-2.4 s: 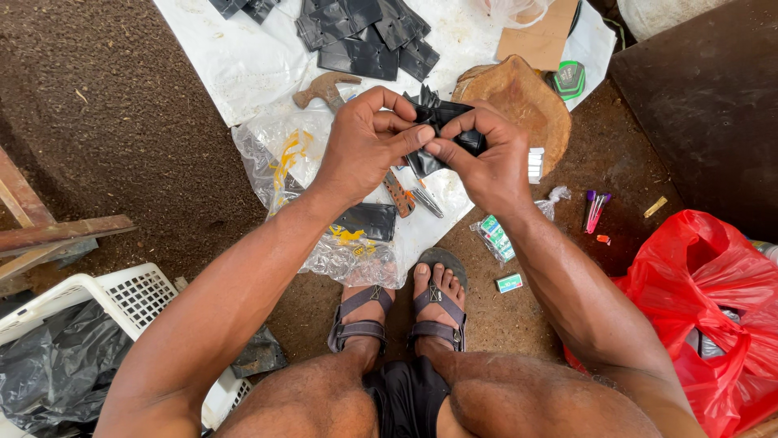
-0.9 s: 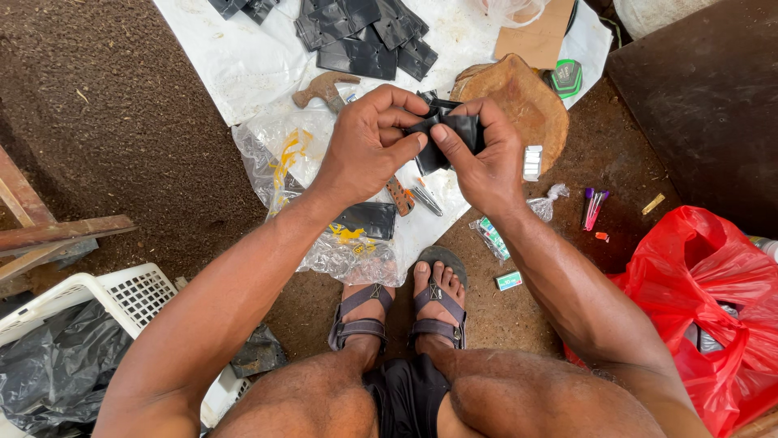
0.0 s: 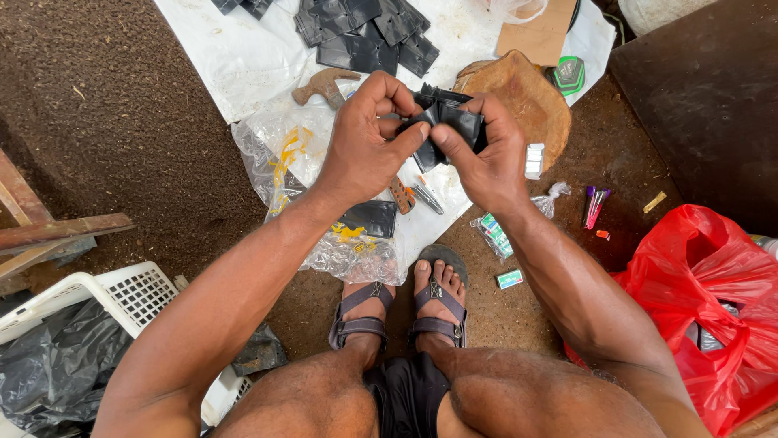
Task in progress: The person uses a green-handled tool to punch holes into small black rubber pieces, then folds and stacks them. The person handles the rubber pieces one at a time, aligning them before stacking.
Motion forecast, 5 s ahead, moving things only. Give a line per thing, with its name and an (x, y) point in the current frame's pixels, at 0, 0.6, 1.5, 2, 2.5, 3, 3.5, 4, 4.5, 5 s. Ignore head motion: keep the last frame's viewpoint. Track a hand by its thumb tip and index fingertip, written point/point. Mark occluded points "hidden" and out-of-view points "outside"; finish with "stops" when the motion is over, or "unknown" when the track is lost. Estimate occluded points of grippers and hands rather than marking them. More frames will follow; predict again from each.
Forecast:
left hand: (424, 127)/(409, 109) (423, 135)/(435, 106) (428, 127)/(420, 106) (420, 133)/(422, 114) (417, 132)/(423, 114) (433, 138)/(416, 134) (432, 132)/(414, 130) (425, 130)/(407, 109) (425, 135)/(413, 108) (430, 139)/(417, 108)
right hand: (436, 132)/(458, 126) (439, 134)/(456, 134) (437, 138)/(447, 127) (425, 153)/(445, 139) (428, 134)/(446, 126) (437, 130)/(454, 138) (451, 118)/(467, 120) (431, 142)/(449, 133) (412, 173)/(449, 129) (435, 130)/(454, 134)

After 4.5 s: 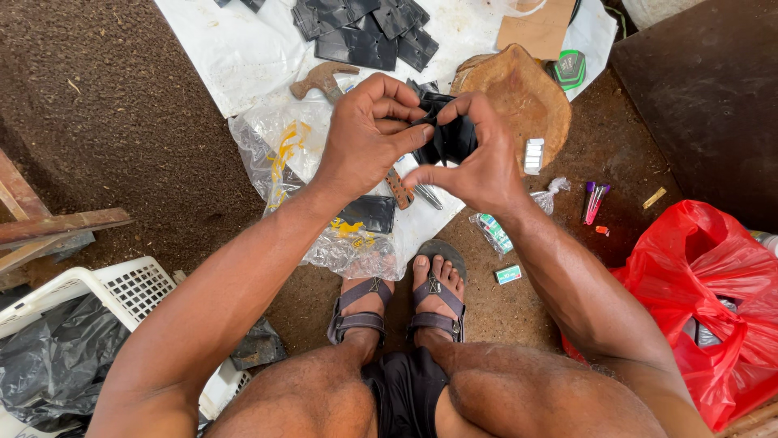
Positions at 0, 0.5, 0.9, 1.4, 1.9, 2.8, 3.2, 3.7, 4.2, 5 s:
right hand: (413, 168)/(451, 123) (437, 124)/(457, 129) (445, 120)/(462, 131) (464, 119)/(477, 99) (449, 122)/(459, 126) (442, 124)/(460, 131) (457, 122)/(463, 115) (450, 125)/(456, 126) (441, 123)/(456, 124) (457, 120)/(461, 108)

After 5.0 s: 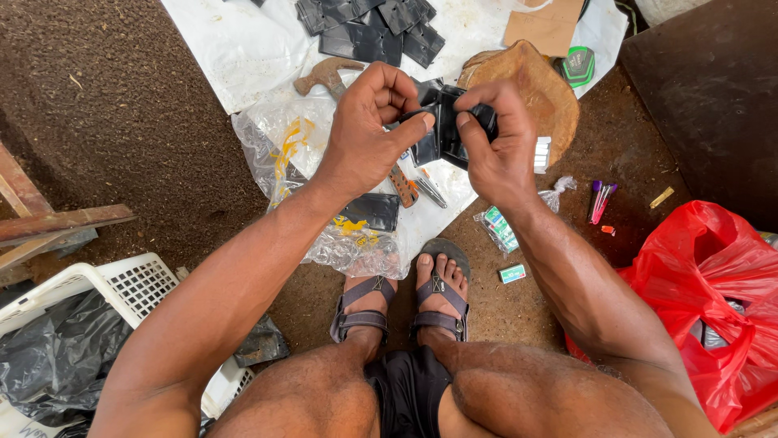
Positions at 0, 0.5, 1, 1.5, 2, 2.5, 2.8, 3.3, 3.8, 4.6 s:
left hand: (427, 122)/(412, 99) (427, 129)/(416, 101) (425, 125)/(416, 101) (426, 125)/(413, 99) (435, 125)/(412, 103) (440, 130)/(443, 118) (435, 123)/(440, 114) (435, 126)/(430, 126) (433, 124)/(424, 97) (436, 127)/(438, 112)
right hand: (458, 118)/(463, 106) (446, 126)/(453, 130) (439, 127)/(454, 128) (448, 119)/(469, 131) (436, 138)/(454, 130) (434, 150)/(461, 134) (447, 120)/(457, 125) (451, 113)/(468, 122) (455, 125)/(456, 118) (431, 143)/(457, 114)

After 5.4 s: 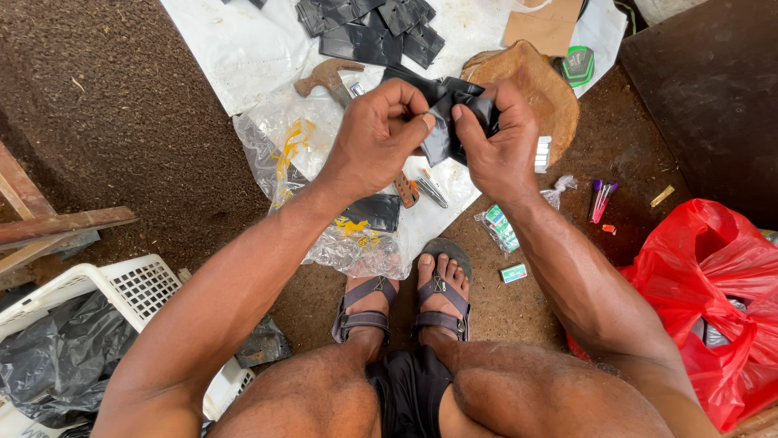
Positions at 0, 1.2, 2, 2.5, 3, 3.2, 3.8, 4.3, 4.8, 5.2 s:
right hand: (456, 107)/(470, 106) (444, 117)/(461, 125) (454, 124)/(460, 115) (441, 139)/(455, 120) (446, 117)/(459, 121) (447, 110)/(464, 118) (441, 126)/(452, 126) (444, 128)/(452, 123) (441, 120)/(454, 117) (454, 101)/(470, 108)

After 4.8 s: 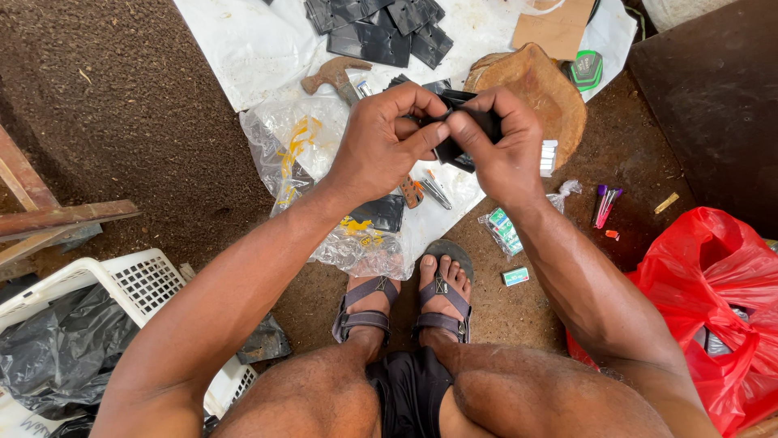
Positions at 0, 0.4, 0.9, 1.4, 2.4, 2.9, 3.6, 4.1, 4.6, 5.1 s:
stack of black rubber pieces: (455, 125) (454, 117) (454, 123) (456, 127) (454, 121) (455, 128) (456, 125) (464, 125) (467, 98) (418, 125)
left hand: (446, 128)/(443, 120) (445, 125)/(430, 129) (441, 120)/(420, 104) (441, 132)/(432, 110) (446, 131)/(423, 114) (443, 136)/(440, 112) (440, 131)/(432, 112) (437, 106)/(446, 95) (384, 86)/(418, 111) (400, 86)/(451, 99)
right hand: (452, 121)/(464, 119) (465, 103)/(481, 110) (453, 125)/(463, 127) (448, 121)/(463, 119) (469, 117)/(472, 103) (465, 127)/(466, 121) (458, 121)/(480, 127) (475, 114)/(484, 79) (479, 111)/(507, 73) (429, 180)/(432, 140)

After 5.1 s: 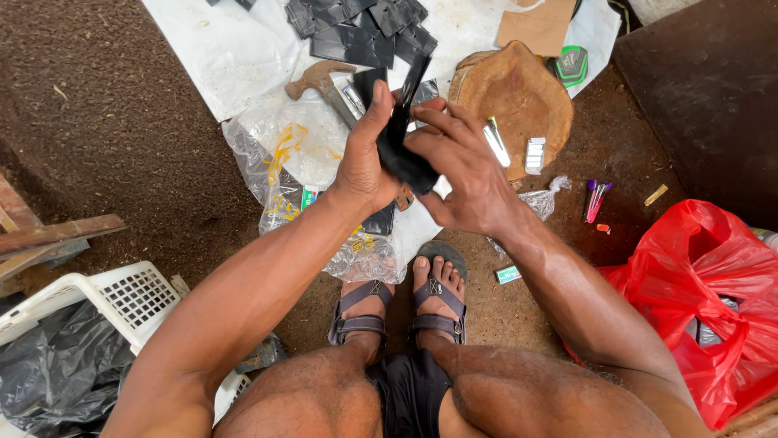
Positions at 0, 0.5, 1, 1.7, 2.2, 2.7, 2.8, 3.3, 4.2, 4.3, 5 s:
stack of black rubber pieces: (399, 128) (426, 114) (440, 84) (429, 99) (436, 100) (449, 138) (451, 139) (426, 124) (425, 136) (425, 140) (453, 127)
single black rubber piece: hidden hidden hidden (448, 64) (495, 72) (485, 82) (471, 89) (438, 61) (441, 71) (444, 76) (516, 93)
green-handled stapler-like tool: (496, 142) (496, 142) (496, 142) (496, 142) (496, 142) (496, 142) (496, 142) (486, 133) (533, 109) (535, 107) (588, 104)
left hand: (378, 90)/(431, 100) (426, 83)/(465, 85) (453, 70)/(475, 54) (458, 93)/(459, 76) (439, 94)/(434, 53) (445, 107)/(465, 122) (460, 101)/(470, 118) (432, 84)/(422, 112) (436, 85)/(437, 104) (442, 97)/(439, 111) (458, 125)/(461, 93)
right hand: (412, 183)/(413, 143) (474, 100)/(484, 83) (463, 114)/(457, 116) (493, 96)/(491, 101) (524, 94)/(520, 94) (513, 100)/(512, 96) (503, 105)/(501, 103) (476, 146)/(494, 119) (494, 107)/(494, 97) (485, 106)/(489, 102) (538, 95)/(540, 92)

